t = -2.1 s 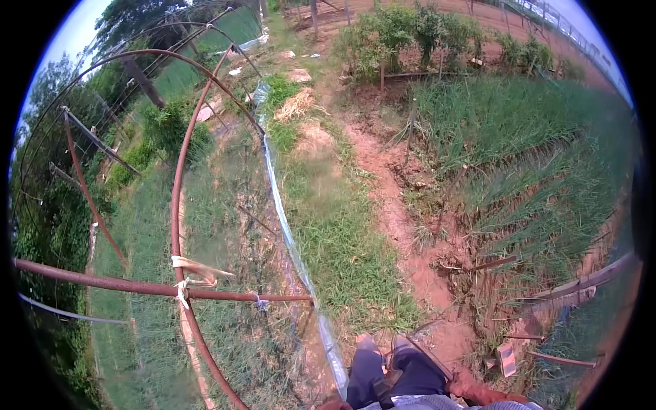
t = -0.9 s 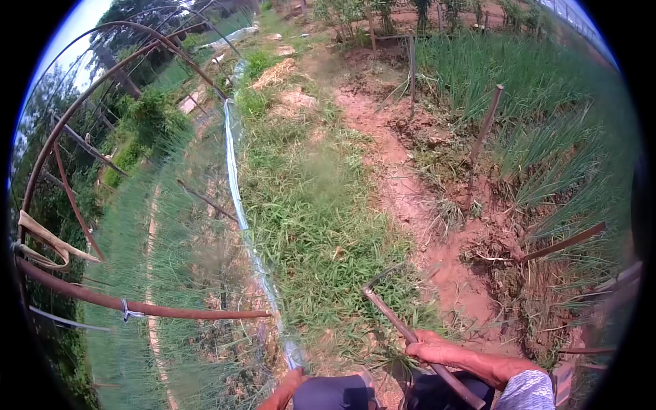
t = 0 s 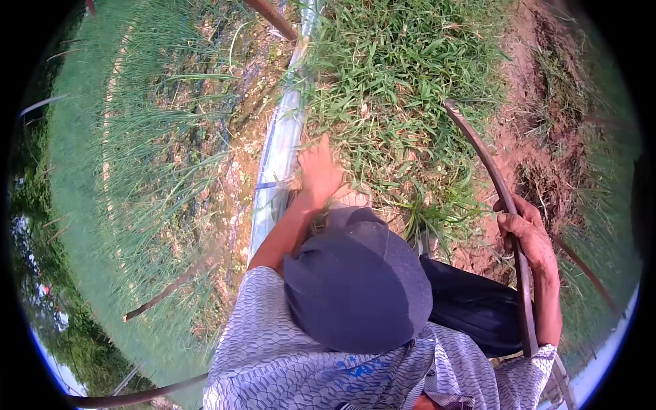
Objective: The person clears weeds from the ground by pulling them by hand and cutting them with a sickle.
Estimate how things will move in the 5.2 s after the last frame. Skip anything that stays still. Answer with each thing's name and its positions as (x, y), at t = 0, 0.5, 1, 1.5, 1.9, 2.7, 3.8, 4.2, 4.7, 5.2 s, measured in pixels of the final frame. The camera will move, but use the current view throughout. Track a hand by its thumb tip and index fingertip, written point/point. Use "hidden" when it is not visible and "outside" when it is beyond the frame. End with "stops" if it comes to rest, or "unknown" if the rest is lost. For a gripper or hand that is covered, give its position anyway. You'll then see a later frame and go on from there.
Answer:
sickle with wooden handle: (494, 174) (488, 166) (495, 177) (491, 172) (490, 171) (491, 175) (489, 173) (497, 184) (499, 185) (565, 201)
handful of leafy green weeds: hidden hidden hidden hidden hidden hidden (321, 126) (328, 145) (442, 189) (460, 219)
left hand: (334, 164)/(325, 137) (320, 156)/(332, 167) (371, 167)/(365, 139) (370, 158)/(385, 145) (378, 132)/(378, 126) (341, 124)/(330, 97) (328, 177)/(323, 149) (310, 164)/(308, 158) (415, 193)/(415, 182) (415, 217)/(421, 213)
right hand: (500, 218)/(497, 209) (496, 214)/(493, 205) (497, 215)/(495, 208) (492, 212)/(489, 201) (491, 212)/(490, 201) (490, 217)/(487, 200) (491, 213)/(486, 200) (496, 216)/(489, 199) (498, 213)/(491, 200) (566, 228)/(556, 214)

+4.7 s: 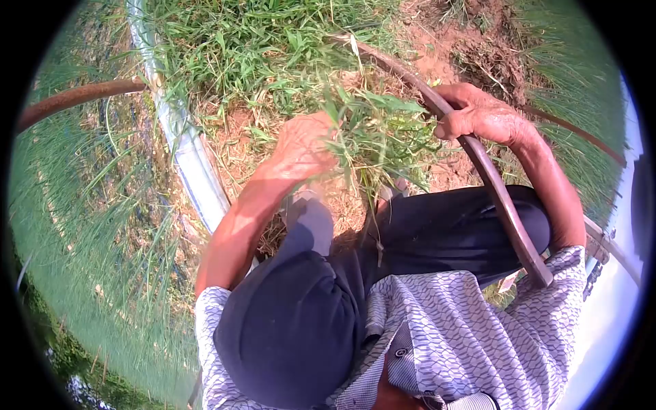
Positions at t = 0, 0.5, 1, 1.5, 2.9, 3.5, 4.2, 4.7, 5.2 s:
sickle with wooden handle: (430, 97) (523, 76) (471, 120) (460, 142) (468, 152) (444, 128) (442, 134) (434, 124) (426, 117)
handful of leafy green weeds: (371, 131) (416, 142) (404, 136) (423, 136) hidden hidden hidden hidden hidden
bundle of green and dry grass: hidden hidden hidden hidden hidden (371, 58) (368, 98) (307, 84) (307, 84)
left hand: (344, 154)/(338, 140) (367, 166)/(371, 159) (368, 172)/(372, 157) (391, 144)/(395, 115) (292, 144)/(298, 118) (360, 92)/(382, 51) (338, 82)/(335, 86) (290, 89)/(305, 68) (230, 42)/(215, 29)
right hand: (445, 134)/(432, 117) (539, 109)/(520, 95) (483, 182)/(481, 170) (459, 207)/(457, 192) (446, 215)/(449, 200) (448, 202)/(450, 187) (444, 211)/(449, 194) (442, 203)/(445, 186) (438, 198)/(439, 183)

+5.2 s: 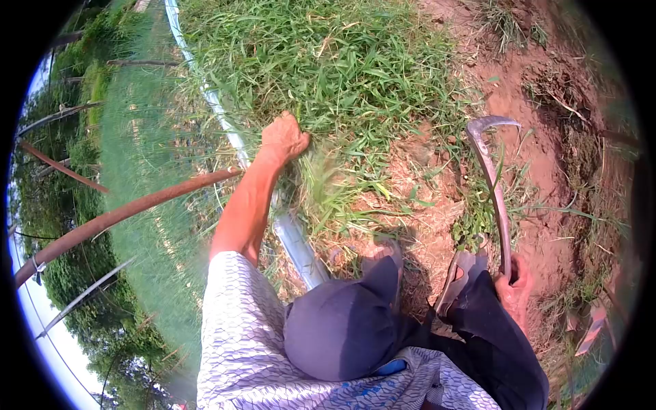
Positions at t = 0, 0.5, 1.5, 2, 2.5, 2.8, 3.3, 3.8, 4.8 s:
sickle with wooden handle: (494, 184) (497, 189) (505, 188) (502, 194) (498, 195) (509, 196) (507, 203) (509, 203) (516, 208)
bundle of green and dry grass: (338, 205) (338, 205) (338, 205) (338, 205) (368, 222) (382, 228) (382, 228) (382, 228) (376, 220)
left hand: (304, 132)/(289, 119) (336, 167)/(332, 167) (356, 83)/(339, 69) (351, 80)/(352, 80) (368, 212)/(368, 207) (369, 217)/(358, 202) (401, 99)/(381, 58) (385, 88)/(378, 69) (368, 223)/(365, 217)
right hand: (501, 274)/(506, 256) (502, 280)/(508, 260) (504, 282)/(512, 263) (504, 278)/(511, 261) (503, 277)/(508, 260) (507, 281)/(514, 264) (505, 284)/(511, 268) (508, 286)/(513, 272) (510, 289)/(517, 274)

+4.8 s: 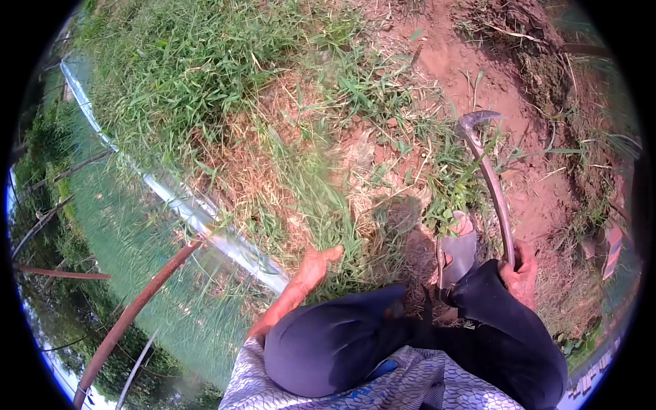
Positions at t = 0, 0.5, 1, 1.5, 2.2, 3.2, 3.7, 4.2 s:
sickle with wooden handle: (489, 172) (485, 178) (492, 183) (477, 179) (437, 105) (370, 82) (341, 147) (340, 145)
bundle of green and dry grass: (343, 236) (346, 258) stops
left hand: (333, 247)/(330, 238) (349, 110)/(331, 88) (343, 119)/(329, 115) (318, 199)/(324, 208) (332, 180)/(307, 165) (279, 194)/(259, 186) (265, 203)/(264, 207) (296, 237)/(275, 219)
right hand: (506, 263)/(510, 244) (500, 268)/(506, 248) (504, 267)/(509, 247) (497, 264)/(499, 242) (502, 225)/(495, 210) (445, 182)/(450, 200) (419, 197)/(431, 193) (417, 200)/(429, 195)

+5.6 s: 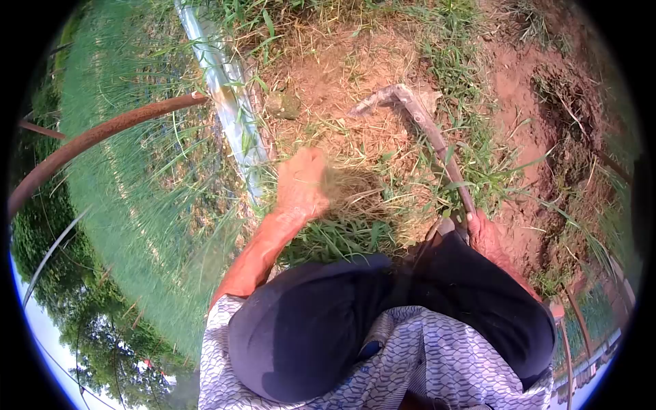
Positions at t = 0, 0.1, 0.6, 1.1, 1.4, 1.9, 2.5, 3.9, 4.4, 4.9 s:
sickle with wooden handle: (433, 135) (461, 180) (424, 122) (509, 118) (506, 103) (531, 81) (538, 115) outside (462, 17) (454, 17)
bundle of green and dry grass: (343, 213) (343, 215) (365, 219) (292, 211) hidden hidden hidden hidden hidden hidden
left hand: (331, 191)/(329, 168) (323, 182)/(323, 148) (340, 219)/(346, 193) (330, 243)/(319, 213) (372, 289)/(363, 256) (312, 268)/(304, 243) (421, 37)/outside (302, 32)/(291, 43) (375, 2)/outside outside
right hand: (473, 209)/(468, 218) (476, 232)/(470, 239) (468, 209)/(464, 213) (516, 206)/(509, 220) (520, 193)/(516, 206) (535, 167)/(533, 182) (509, 197)/(509, 200) (490, 46)/(496, 58) (468, 89)/(464, 101) (467, 80)/(458, 91)

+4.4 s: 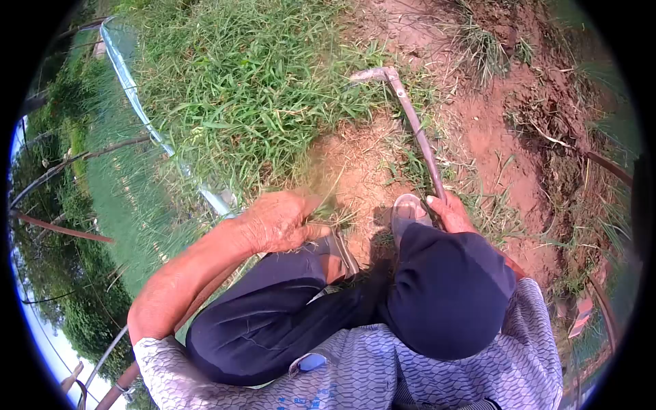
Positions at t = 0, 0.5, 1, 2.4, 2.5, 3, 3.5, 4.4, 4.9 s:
sickle with wooden handle: (413, 119) (408, 115) (425, 84) (425, 87) (396, 110) (385, 94) (365, 123) (381, 116) (390, 136)
left hand: (325, 234)/(323, 205) (323, 109)/(323, 93) (273, 130)/(270, 130) (305, 121)/(305, 113) (291, 135)/(290, 127) (276, 147)/(269, 139) (284, 138)/(298, 110) (273, 146)/(271, 143) (259, 168)/(268, 140)
right hand: (430, 201)/(431, 207) (430, 187)/(428, 190) (434, 161)/(430, 178) (436, 159)/(434, 178) (422, 184)/(423, 193) (411, 160)/(417, 171) (403, 181)/(413, 189) (423, 187)/(428, 189) (427, 196)/(437, 196)

